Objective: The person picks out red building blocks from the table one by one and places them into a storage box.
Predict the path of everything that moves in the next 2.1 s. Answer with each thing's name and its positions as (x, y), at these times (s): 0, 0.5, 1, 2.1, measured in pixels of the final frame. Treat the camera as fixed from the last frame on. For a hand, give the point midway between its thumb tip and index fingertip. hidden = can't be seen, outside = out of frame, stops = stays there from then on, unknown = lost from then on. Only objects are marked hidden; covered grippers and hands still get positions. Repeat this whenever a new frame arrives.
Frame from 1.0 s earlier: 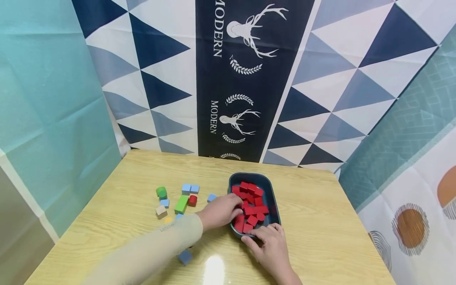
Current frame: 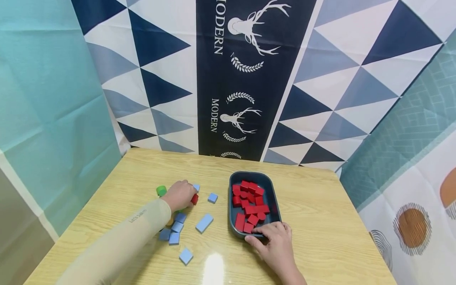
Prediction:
small red cylinder block: (195, 199) (212, 188) (242, 208) hidden
left hand: (200, 202) (223, 192) (252, 210) (252, 206)

